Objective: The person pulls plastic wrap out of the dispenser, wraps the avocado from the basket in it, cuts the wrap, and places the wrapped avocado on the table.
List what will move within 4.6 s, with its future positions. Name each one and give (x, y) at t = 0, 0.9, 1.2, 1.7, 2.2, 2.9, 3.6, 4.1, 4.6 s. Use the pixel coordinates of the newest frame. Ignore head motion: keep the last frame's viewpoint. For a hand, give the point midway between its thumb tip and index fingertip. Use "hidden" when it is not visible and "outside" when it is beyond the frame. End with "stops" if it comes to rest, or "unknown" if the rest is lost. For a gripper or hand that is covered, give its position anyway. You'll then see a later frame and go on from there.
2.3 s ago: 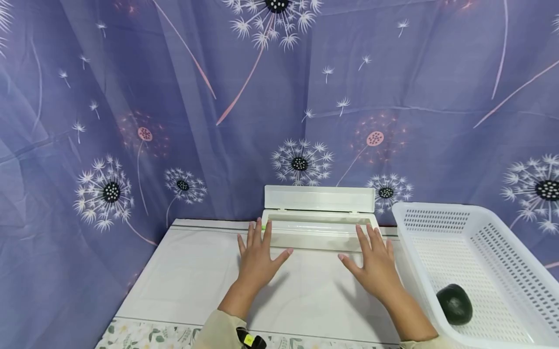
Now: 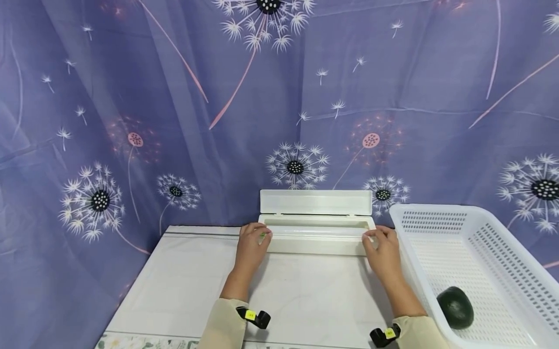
right hand: (369, 237) (371, 234) (372, 234) (372, 232) (373, 230) (374, 228) (375, 227) stops

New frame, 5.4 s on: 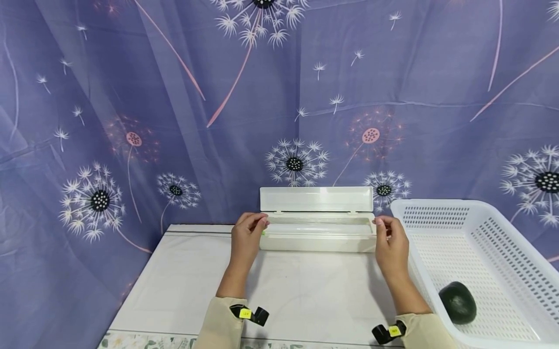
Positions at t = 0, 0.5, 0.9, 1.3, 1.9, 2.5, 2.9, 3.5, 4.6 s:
left hand: (270, 217) (269, 216) (268, 215) (267, 214) (266, 213) (267, 211) (266, 210) stops
right hand: (382, 220) (383, 219) (383, 218) (386, 217) (389, 216) (391, 215) (393, 214) (395, 213) (400, 211)

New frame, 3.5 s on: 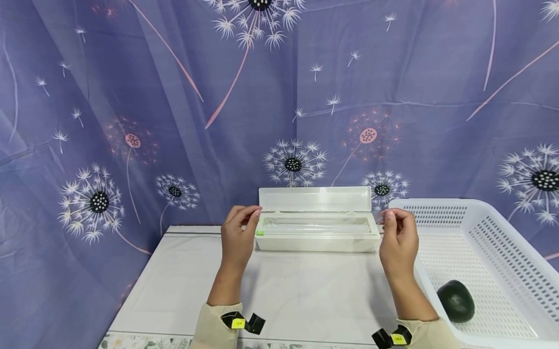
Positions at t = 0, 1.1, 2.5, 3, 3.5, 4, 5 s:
clear plastic wrap sheet: (320, 219) (321, 219) (321, 222) (323, 229) (323, 240) (324, 252) (324, 272)
left hand: (264, 210) (261, 208) (258, 216) (257, 229) (257, 249) (258, 271) (263, 307)
right hand: (393, 212) (397, 210) (404, 215) (411, 229) (414, 246) (414, 262) (408, 296)

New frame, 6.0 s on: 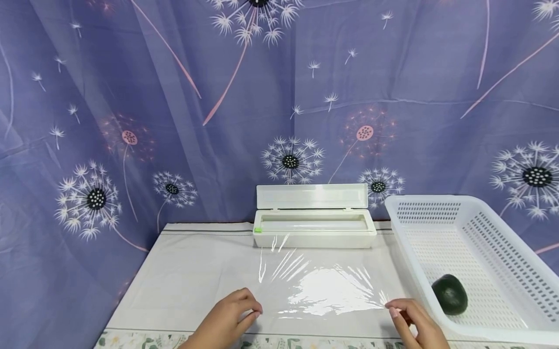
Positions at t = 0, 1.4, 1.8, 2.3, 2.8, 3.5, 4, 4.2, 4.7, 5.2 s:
left hand: (263, 316) (269, 319) (270, 319) (271, 319) (272, 312) (275, 304) stops
right hand: (392, 307) (383, 316) (378, 319) (384, 322) (381, 320) (395, 296) (418, 283) (429, 283) (438, 281) (444, 286)

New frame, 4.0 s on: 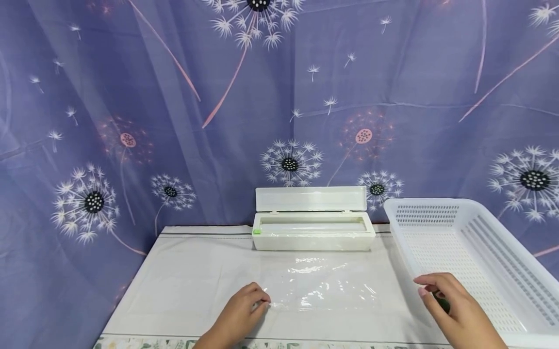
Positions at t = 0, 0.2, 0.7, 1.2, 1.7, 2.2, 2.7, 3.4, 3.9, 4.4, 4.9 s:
dark green avocado: (444, 301) (444, 301) (444, 301) (448, 298) (448, 298) (447, 297) (446, 296) (445, 295) (445, 293) (445, 286) (446, 281)
right hand: (418, 287) (428, 286) (437, 284) (443, 289) (443, 291) (441, 290) (439, 290) (437, 289) (437, 288) (438, 278) (438, 272)

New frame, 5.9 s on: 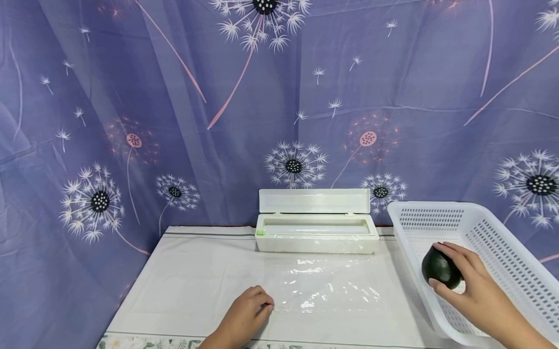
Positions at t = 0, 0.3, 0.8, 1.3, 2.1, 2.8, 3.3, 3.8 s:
dark green avocado: (442, 268) (431, 267) (406, 268) (382, 276) (354, 281) (332, 276) (321, 274) (316, 275)
clear plastic wrap sheet: (321, 278) (322, 278) (321, 278) (321, 278) (321, 278) (314, 279) (306, 280) (303, 282)
right hand: (433, 263) (423, 262) (399, 266) (375, 276) (348, 281) (330, 275) (322, 275) (320, 276)

